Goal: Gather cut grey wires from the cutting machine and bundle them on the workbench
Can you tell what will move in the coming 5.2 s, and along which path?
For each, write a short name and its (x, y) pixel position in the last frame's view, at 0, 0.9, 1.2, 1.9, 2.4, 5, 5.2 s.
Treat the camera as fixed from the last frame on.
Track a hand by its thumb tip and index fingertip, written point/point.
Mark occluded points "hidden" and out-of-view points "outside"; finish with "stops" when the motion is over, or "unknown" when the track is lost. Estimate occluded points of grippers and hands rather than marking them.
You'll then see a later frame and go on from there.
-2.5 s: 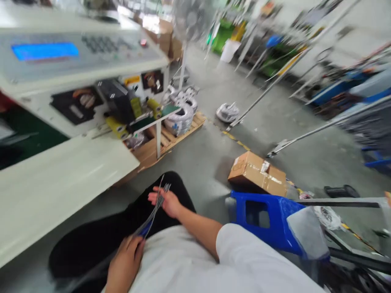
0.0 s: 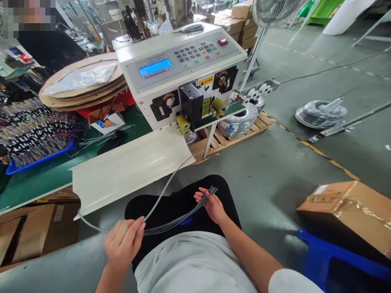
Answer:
cut grey wire: hidden (135, 157) (135, 157) (123, 176) (123, 179) hidden hidden
cut grey wire: hidden hidden hidden hidden hidden (139, 171) (131, 183)
left hand: (140, 223)/(144, 218) (169, 230)/(169, 229) (168, 225)/(169, 214) (149, 174)/(143, 160) (148, 173)/(138, 157) (156, 176)/(146, 157) (150, 178)/(140, 162)

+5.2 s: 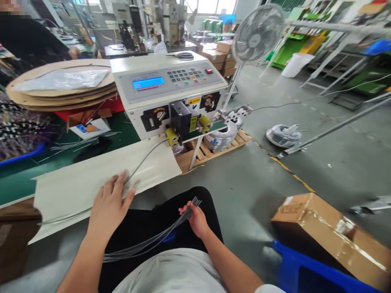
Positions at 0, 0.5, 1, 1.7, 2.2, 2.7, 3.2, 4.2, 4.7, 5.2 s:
bundle of grey wires: (156, 240) (154, 238) (155, 239) (150, 243) (153, 249) (154, 245) (152, 246) (159, 238) (153, 242) (159, 239)
cut grey wire: (111, 195) (120, 234) (78, 253) hidden hidden hidden hidden hidden hidden hidden
cut grey wire: hidden hidden (107, 190) (107, 190) (107, 190) (107, 190) (112, 191) (108, 248) hidden hidden
left hand: (133, 190)/(124, 172) (120, 234)/(124, 228) (154, 252)/(155, 252) (139, 254)/(137, 246) (140, 260)/(138, 263) (134, 201)/(134, 185) (129, 197)/(125, 184) (159, 242)/(159, 238) unknown
right hand: (192, 203)/(188, 205) (190, 203)/(185, 203) (191, 203)/(187, 202) (192, 204)/(190, 205) (189, 204)/(182, 201) (189, 203)/(182, 208) (188, 203)/(181, 203) (188, 206)/(182, 207) (189, 205)/(183, 206) (188, 205)/(182, 202)

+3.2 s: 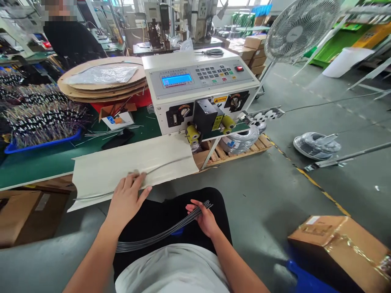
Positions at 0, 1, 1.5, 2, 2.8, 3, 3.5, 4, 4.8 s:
bundle of grey wires: (164, 235) (171, 230) (165, 232) (171, 231) (165, 233) (164, 233) (171, 230) (170, 229) (170, 226)
cut grey wire: (134, 179) (126, 229) hidden hidden hidden hidden hidden hidden hidden
cut grey wire: hidden (145, 157) (145, 157) (145, 157) (129, 176) (133, 185) (119, 229) (132, 230) hidden
left hand: (148, 186)/(145, 174) (170, 234)/(170, 229) unknown

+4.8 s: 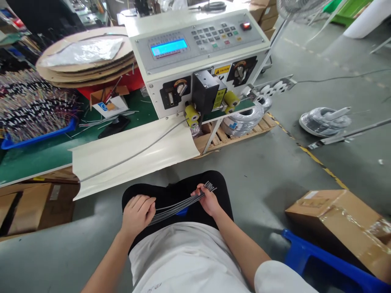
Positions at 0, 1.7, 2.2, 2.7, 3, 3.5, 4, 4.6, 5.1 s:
bundle of grey wires: (174, 208) (173, 210) (166, 215) (169, 212) (172, 213) (169, 214) (172, 209) (174, 212) (170, 212)
cut grey wire: (131, 156) (140, 214) hidden hidden hidden hidden hidden hidden hidden
cut grey wire: hidden (143, 154) (143, 154) (143, 154) (116, 161) (129, 168) (143, 214) (158, 217) hidden
left hand: (151, 204)/(155, 200) (168, 218)/(170, 215) unknown

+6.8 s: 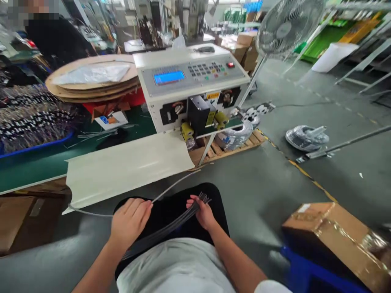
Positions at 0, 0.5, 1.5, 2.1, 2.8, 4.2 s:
cut grey wire: (141, 208) (110, 227) hidden hidden hidden hidden
cut grey wire: hidden (139, 172) (139, 172) (139, 172) (138, 203) hidden
left hand: (150, 207)/(150, 206) (173, 230)/(173, 232) unknown

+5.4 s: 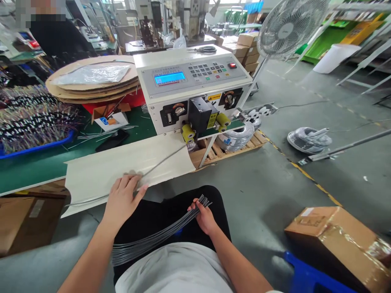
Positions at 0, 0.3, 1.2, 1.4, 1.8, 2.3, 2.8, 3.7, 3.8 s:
bundle of grey wires: (162, 237) (163, 235) (168, 232) (161, 236) (167, 235) (164, 235) (161, 236) (168, 231) (166, 231)
cut grey wire: (128, 186) (135, 211) hidden hidden hidden hidden hidden hidden hidden
cut grey wire: hidden hidden (136, 166) (136, 166) (136, 166) (136, 166) (127, 186) (131, 227) (142, 234)
left hand: (145, 186)/(142, 175) (144, 209)/(144, 206) (161, 235)/(161, 229) (153, 241)/(152, 235) (157, 244)/(158, 238) (152, 197)/(155, 187) (142, 188)/(140, 176) (162, 236)/(163, 234) (158, 236)/(158, 233)

